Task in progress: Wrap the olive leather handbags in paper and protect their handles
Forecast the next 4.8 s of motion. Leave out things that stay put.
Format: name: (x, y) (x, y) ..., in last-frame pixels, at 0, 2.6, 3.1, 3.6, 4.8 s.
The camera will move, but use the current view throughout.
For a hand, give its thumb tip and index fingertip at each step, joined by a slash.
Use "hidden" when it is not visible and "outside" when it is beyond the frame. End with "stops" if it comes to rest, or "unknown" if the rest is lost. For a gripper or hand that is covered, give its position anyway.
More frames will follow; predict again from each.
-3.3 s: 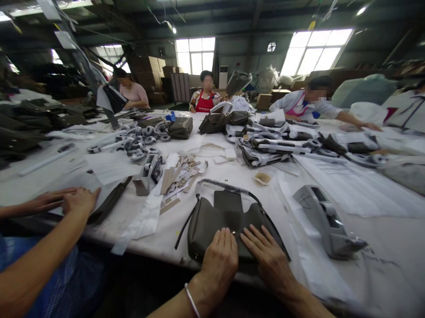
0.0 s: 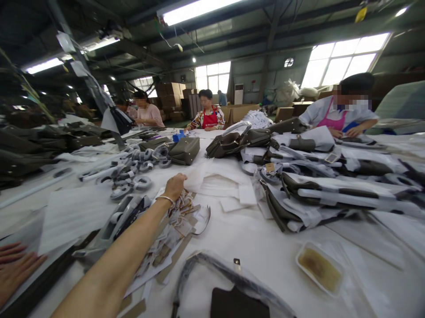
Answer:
white wrapping paper sheet: (199, 168) outside outside outside outside
left hand: (182, 182)/(187, 181) outside outside unknown

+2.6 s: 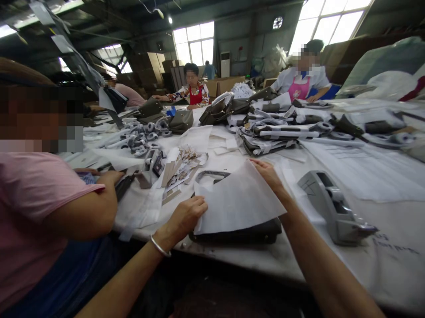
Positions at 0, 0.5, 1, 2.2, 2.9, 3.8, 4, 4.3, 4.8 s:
olive leather handbag: (236, 228) (236, 228) (236, 228) (236, 228) (240, 222) (229, 220) (218, 219) stops
white wrapping paper sheet: (238, 203) (222, 205) (220, 205) (224, 208) (219, 193) (215, 193) (215, 197) (217, 203) (221, 206)
left hand: (201, 209)/(204, 215) (201, 213)/(203, 218) (224, 238)/(223, 217) (224, 232)/(225, 213) (211, 211)/(215, 209) (213, 218)/(216, 211) (213, 219)/(222, 207) (219, 221)/(225, 209) (222, 227)/(227, 214)
right hand: (255, 158)/(251, 158) (232, 251)/(216, 209) (239, 238)/(226, 209) (240, 209)/(236, 206) (229, 207)/(225, 206) (228, 212)/(224, 215) (229, 204)/(215, 205) (229, 215)/(229, 214) (231, 217)/(231, 218)

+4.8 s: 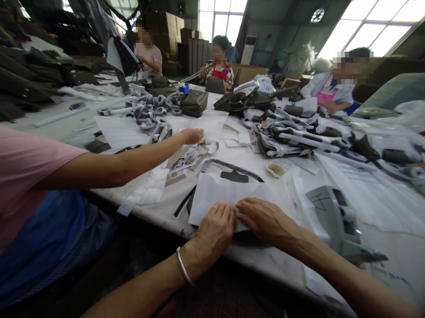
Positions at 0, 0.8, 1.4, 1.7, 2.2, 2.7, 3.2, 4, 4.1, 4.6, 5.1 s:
olive leather handbag: (234, 212) (232, 210) (233, 217) (231, 220) (232, 214) (234, 210) (236, 205) (236, 203) (237, 206) (236, 205) (233, 203)
left hand: (229, 221)/(235, 209) (228, 220)/(229, 224) (221, 225)/(239, 212) (230, 242)/(242, 207) (225, 221)/(232, 212) (221, 225)/(233, 214) (224, 229)/(241, 215) (213, 221)/(214, 203) (214, 217)/(215, 204) (239, 193)/(238, 195) unknown
right hand: (241, 214)/(239, 214) (238, 215)/(238, 223) (236, 216)/(233, 217) (238, 218)/(231, 211) (247, 235)/(232, 210) (254, 226)/(233, 213) (259, 230)/(242, 218) (227, 220)/(225, 198) (226, 219)/(225, 199) (232, 217)/(229, 201) (229, 179)/(225, 178)

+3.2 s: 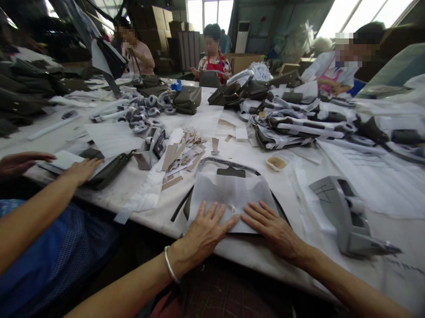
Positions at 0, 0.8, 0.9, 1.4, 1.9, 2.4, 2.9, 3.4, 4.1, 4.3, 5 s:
white wrapping paper sheet: (232, 202) (232, 201) (233, 202) (233, 203) (232, 204) (234, 208) stops
left hand: (223, 231)/(239, 216) (211, 224)/(212, 204) (212, 219)/(213, 205) (236, 192)/(236, 194) unknown
right hand: (260, 230)/(242, 218) (226, 221)/(223, 199) (225, 220)/(223, 199) (230, 218)/(227, 201) (226, 178)/(222, 177) (242, 175)/(243, 169) (230, 180)/(234, 188) (237, 177)/(237, 177) (249, 170)/(243, 170) (241, 173)/(247, 160) (238, 176)/(233, 186)

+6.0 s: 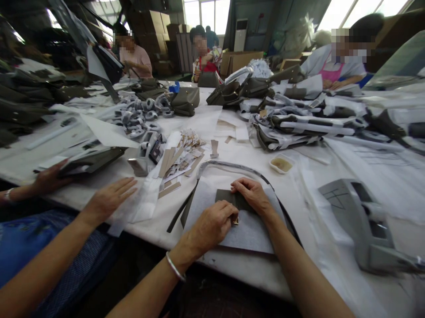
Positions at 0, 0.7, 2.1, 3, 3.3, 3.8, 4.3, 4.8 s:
left hand: (228, 218)/(239, 220) (236, 227)/(244, 221) (238, 237)/(244, 227) (230, 228)/(233, 231) (232, 234)/(237, 232) (231, 235)/(236, 234) (232, 236)/(238, 233) (231, 240)/(235, 238)
right hand: (234, 183)/(234, 189) (234, 183)/(233, 189) (228, 191)/(225, 194) (235, 221)/(234, 224) (237, 223)/(232, 224) (237, 222)/(233, 225) (237, 224)/(233, 223) (234, 224)/(235, 228)

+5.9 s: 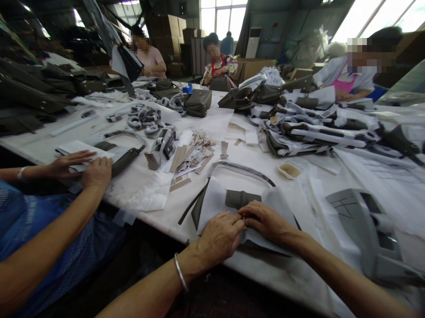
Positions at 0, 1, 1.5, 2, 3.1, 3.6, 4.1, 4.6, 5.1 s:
left hand: (239, 234)/(248, 228) (238, 232)/(247, 230) (239, 237)/(250, 230) (238, 246)/(248, 229) (238, 245)/(241, 236) (239, 241)/(240, 237) (244, 233)/(241, 226) (245, 221)/(248, 218) (244, 219)/(245, 219)
right hand: (243, 219)/(239, 216) (245, 217)/(245, 224) (247, 224)/(247, 221) (247, 226)/(249, 221) (244, 218)/(247, 227) (245, 219)/(246, 226) (246, 214)/(245, 221) stops

